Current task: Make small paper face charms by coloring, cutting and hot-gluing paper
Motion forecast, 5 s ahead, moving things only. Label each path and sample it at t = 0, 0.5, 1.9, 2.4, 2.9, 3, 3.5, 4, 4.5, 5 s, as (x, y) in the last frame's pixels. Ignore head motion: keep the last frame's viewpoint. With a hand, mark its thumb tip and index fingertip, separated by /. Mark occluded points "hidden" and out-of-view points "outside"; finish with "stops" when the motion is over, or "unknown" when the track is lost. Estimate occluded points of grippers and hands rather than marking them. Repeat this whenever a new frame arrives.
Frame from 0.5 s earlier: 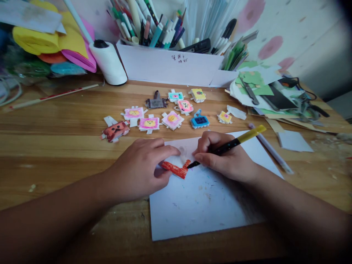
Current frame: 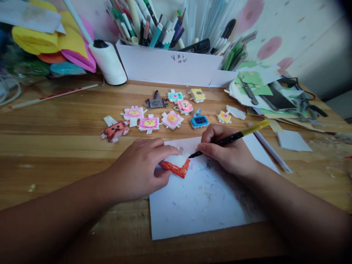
black marker with yellow cap: (230, 139) (230, 140) (222, 141) (221, 141) (223, 143) (226, 140) (224, 142) (231, 138) (229, 142) (226, 150)
left hand: (165, 167)/(179, 155) (166, 167)/(179, 156) (166, 167)/(176, 154) (166, 168)/(176, 154) (164, 168)/(178, 156) (163, 168)/(179, 156) (161, 168)/(180, 157) (170, 176)/(178, 147) (173, 171)/(171, 147) (171, 169)/(171, 149)
right hand: (199, 146)/(212, 149) (196, 147)/(209, 150) (193, 144)/(204, 148) (193, 146)/(202, 148) (193, 150)/(204, 152) (193, 149)/(204, 152) (194, 151)/(205, 154) (201, 144)/(213, 147) (201, 150)/(210, 148) (199, 157)/(210, 158)

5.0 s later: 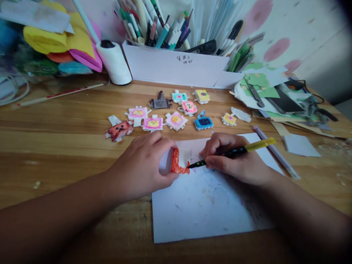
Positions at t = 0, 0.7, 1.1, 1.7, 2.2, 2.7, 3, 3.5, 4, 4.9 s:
black marker with yellow cap: (233, 153) (232, 155) (232, 154) (230, 150) (228, 155) (227, 153) (227, 147) (226, 149) (228, 147) (229, 148)
right hand: (204, 159)/(215, 161) (204, 158)/(214, 160) (203, 158)/(213, 159) (202, 157)/(211, 159) (199, 159)/(209, 160) (198, 158)/(207, 160) (199, 151)/(207, 154) (199, 148)/(207, 152) (201, 149)/(208, 152) (202, 156)/(211, 158)

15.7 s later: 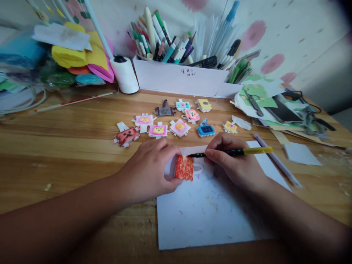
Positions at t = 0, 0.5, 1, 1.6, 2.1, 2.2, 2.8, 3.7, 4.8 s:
black marker with yellow cap: (231, 153) (229, 154) (228, 157) (227, 154) (228, 160) (228, 160) (231, 159) (232, 155) (237, 154)
right hand: (205, 153)/(211, 160) (203, 154)/(210, 160) (202, 153)/(209, 159) (201, 153)/(208, 158) (200, 162)/(209, 164) (201, 163)/(210, 166) (203, 162)/(211, 167) (205, 153)/(212, 159) (211, 158)/(219, 161)

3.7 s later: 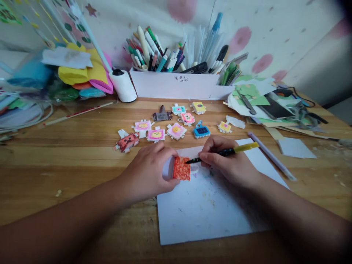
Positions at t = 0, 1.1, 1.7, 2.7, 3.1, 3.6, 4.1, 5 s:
black marker with yellow cap: (223, 153) (228, 152) (227, 162) (230, 161) (224, 166) (231, 157) (229, 154) (230, 157)
right hand: (199, 153)/(206, 158) (205, 157)/(212, 159) (203, 168)/(213, 172) (205, 168)/(215, 172) (199, 172)/(208, 177) (204, 159)/(215, 164) (205, 157)/(214, 162) (205, 162)/(214, 167)

